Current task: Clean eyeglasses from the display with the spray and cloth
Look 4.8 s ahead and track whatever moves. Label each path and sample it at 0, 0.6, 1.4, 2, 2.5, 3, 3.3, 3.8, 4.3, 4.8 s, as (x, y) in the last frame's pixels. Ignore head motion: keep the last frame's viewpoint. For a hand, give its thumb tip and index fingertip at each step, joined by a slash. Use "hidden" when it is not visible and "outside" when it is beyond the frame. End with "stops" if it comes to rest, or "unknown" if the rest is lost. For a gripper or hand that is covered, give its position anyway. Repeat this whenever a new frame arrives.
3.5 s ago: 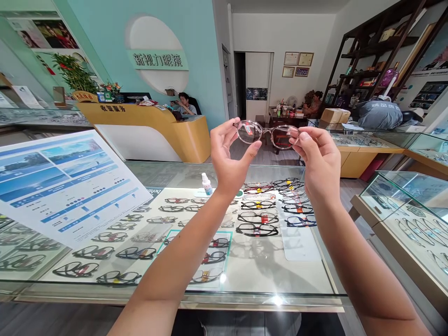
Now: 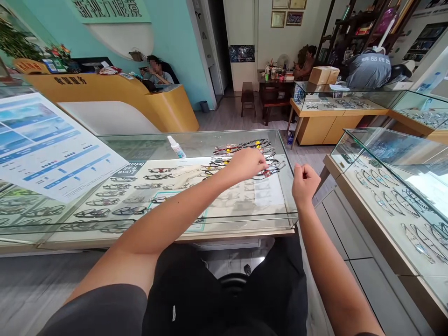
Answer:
pink translucent eyeglasses: (265, 172) (263, 173) (261, 174) (268, 179) (255, 180) stops
dark blue eyeglasses: (272, 169) (272, 169) (272, 169) (272, 169) (268, 169) (264, 160) (224, 143) (213, 145) (220, 149) (219, 148)
left hand: (267, 164)/(264, 170) (265, 171)/(260, 176) (263, 173)/(259, 179) (265, 178)/(264, 180) (263, 171)/(261, 173) (256, 161)/(255, 163) (218, 139)/(219, 144) (203, 142)/(207, 147) (209, 146)/(211, 151) (209, 146)/(212, 149)
right hand: (298, 164)/(302, 180) (275, 174)/(276, 164) (272, 173)/(275, 165) (291, 167)/(302, 183) (289, 169)/(302, 184) (291, 166)/(302, 183) (249, 145)/(260, 159) (216, 146)/(230, 156) (217, 150)/(225, 158) (215, 150)/(219, 154)

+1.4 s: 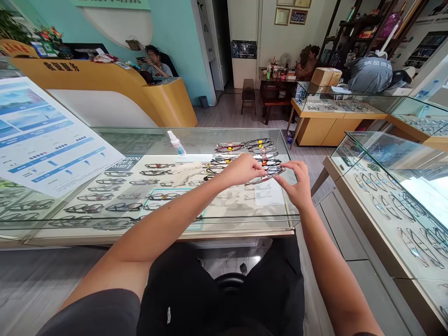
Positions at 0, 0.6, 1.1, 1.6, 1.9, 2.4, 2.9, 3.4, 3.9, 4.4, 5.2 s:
pink translucent eyeglasses: (266, 175) (271, 181) (256, 179) stops
dark blue eyeglasses: (267, 171) (267, 171) (271, 169) (267, 160) (227, 141) (215, 143) (221, 147) (221, 146) (220, 144) stops
left hand: (268, 175)/(263, 180) (268, 179)/(267, 182) (266, 172)/(264, 174) (261, 162)/(259, 164) (223, 138)/(223, 143) (207, 140)/(210, 145) (213, 145)/(214, 150) (213, 144)/(215, 148) stops
right hand: (277, 175)/(280, 167) (297, 169)/(307, 186) (295, 171)/(307, 187) (297, 168)/(307, 186) (256, 145)/(266, 160) (220, 145)/(234, 155) (221, 149)/(229, 158) (219, 149)/(222, 153) (240, 131)/(241, 133) (225, 141)/(228, 141) (230, 150)/(229, 132)

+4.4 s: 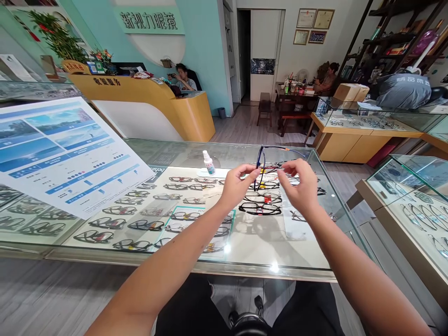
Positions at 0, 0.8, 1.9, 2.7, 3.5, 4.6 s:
dark blue eyeglasses: (262, 168) (262, 166) (267, 168) (276, 166) (279, 162) (258, 177)
small white spray bottle: (209, 162) (209, 162) (209, 162) (208, 160) (232, 165) (245, 176)
left hand: (262, 171)/(259, 172) (261, 171)/(260, 172) (267, 177)/(261, 175) (219, 159)/(202, 151) (232, 150)/(237, 168) (248, 160)/(247, 183)
right hand: (281, 171)/(283, 170) (278, 178)/(281, 158) (260, 185)/(260, 175) (270, 177)/(266, 169) (275, 174)/(270, 166) (263, 190)/(250, 185)

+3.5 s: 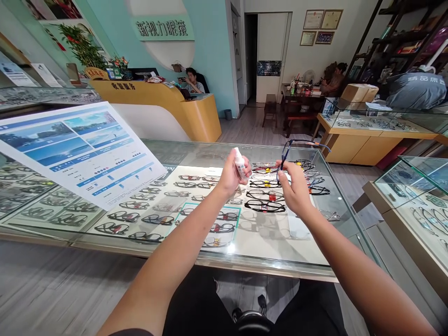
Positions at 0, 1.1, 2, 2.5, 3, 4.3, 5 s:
dark blue eyeglasses: (284, 161) (264, 174) (278, 162) stops
small white spray bottle: (239, 163) (250, 174) (263, 178) (230, 154) (217, 158) stops
beige cleaning cloth: (237, 194) (237, 194) (237, 194) (237, 194) (237, 194) (226, 198) (227, 196)
left hand: (240, 149)/(244, 166) (254, 158)/(254, 180) (269, 173)/(258, 191) (240, 155)/(237, 159) (223, 164)/(221, 157) (231, 196)/(231, 188) (233, 189)/(232, 188)
right hand: (280, 172)/(275, 164) (268, 186)/(256, 181) (280, 173)/(270, 167) stops

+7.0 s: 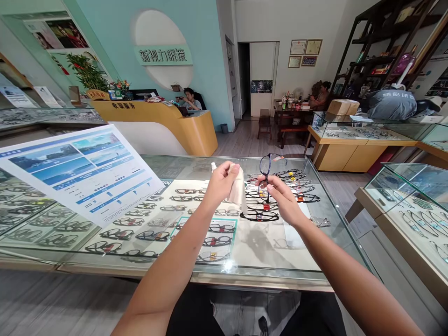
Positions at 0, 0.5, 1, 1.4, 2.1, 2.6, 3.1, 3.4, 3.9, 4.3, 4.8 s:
dark blue eyeglasses: (265, 176) (261, 180) (258, 182) (258, 183) (257, 184) (257, 185) (256, 186) stops
beige cleaning cloth: (236, 186) (247, 180) (249, 181) (254, 179) (256, 178) (253, 179) (263, 180) (261, 182) (258, 185) (255, 181) (254, 184)
left hand: (240, 164)/(235, 174) (247, 168)/(244, 179) (249, 170)/(252, 178) (255, 181)/(249, 176) (257, 183)/(248, 172) (257, 176)/(250, 176) (260, 180)/(255, 184) (260, 183)/(250, 189) (251, 173)/(253, 188) (259, 189)/(256, 184) (250, 173)/(254, 184)
right hand: (267, 184)/(259, 182) (263, 187)/(254, 188) (261, 188)/(253, 191) (261, 189)/(253, 192) (260, 190)/(253, 195) (260, 191)/(252, 195) (259, 192)/(252, 198) (257, 194)/(250, 198) (257, 194)/(249, 200) (260, 190)/(251, 198) (259, 189)/(253, 199)

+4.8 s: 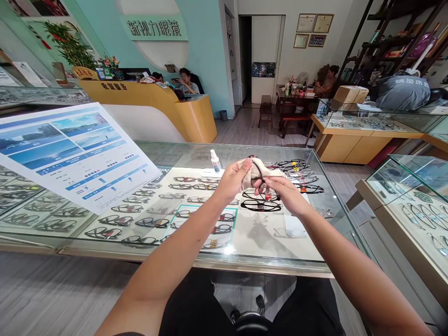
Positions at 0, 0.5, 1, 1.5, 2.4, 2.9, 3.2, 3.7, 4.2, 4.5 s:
dark blue eyeglasses: (258, 177) (258, 176) (269, 168) (271, 166) (271, 167) (270, 169) (271, 167) (270, 171) (285, 160) (282, 163)
beige cleaning cloth: (260, 173) (266, 172) (256, 168) (263, 190) (270, 184) (265, 193) (271, 190) (265, 198) (240, 170) (224, 188)
left hand: (254, 160)/(257, 173) (264, 170)/(258, 175) (247, 154)/(255, 164) (267, 171)/(265, 188) (277, 192)/(274, 185) (267, 170)/(260, 184) (270, 181)/(269, 185) (267, 170)/(262, 186) (238, 149)/(234, 166) (233, 173)/(229, 176)
right hand: (264, 178)/(255, 189) (261, 180)/(254, 192) (273, 171)/(263, 177) (274, 171)/(262, 172) (274, 170)/(265, 173) (269, 172)/(259, 174) (273, 170)/(262, 169) (268, 174)/(262, 183) (287, 162)/(277, 163) (286, 163)/(279, 173)

